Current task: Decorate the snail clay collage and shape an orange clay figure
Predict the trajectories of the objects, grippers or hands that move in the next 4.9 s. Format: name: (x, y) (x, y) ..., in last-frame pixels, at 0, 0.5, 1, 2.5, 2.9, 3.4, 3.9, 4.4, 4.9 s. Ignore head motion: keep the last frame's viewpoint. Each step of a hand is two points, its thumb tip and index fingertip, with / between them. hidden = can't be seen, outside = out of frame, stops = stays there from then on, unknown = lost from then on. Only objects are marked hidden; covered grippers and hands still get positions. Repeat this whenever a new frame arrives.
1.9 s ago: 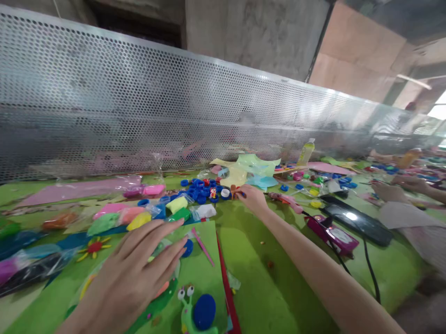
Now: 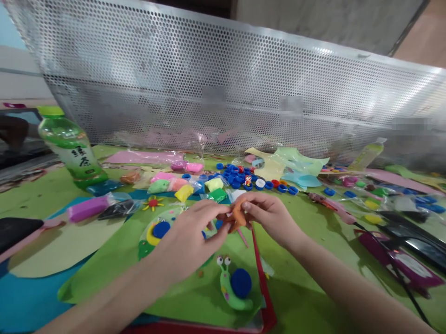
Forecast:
orange clay figure: (238, 213) (253, 228) (251, 224) (247, 212) (245, 209) (244, 211) (244, 210) (231, 205) (225, 196)
left hand: (225, 224)/(233, 216) (237, 244)/(247, 226) (230, 236)/(240, 224) (228, 218)/(229, 206) (230, 217)/(222, 204) (230, 219)/(229, 198) (223, 218)/(228, 205) (219, 203)/(216, 192) (205, 187)/(210, 194)
right hand: (241, 205)/(236, 209) (259, 212)/(250, 214) (257, 210)/(249, 209) (236, 225)/(234, 208) (240, 226)/(239, 206) (239, 227)/(237, 206) (234, 225)/(234, 214) (241, 215)/(236, 194) (241, 184)/(241, 196)

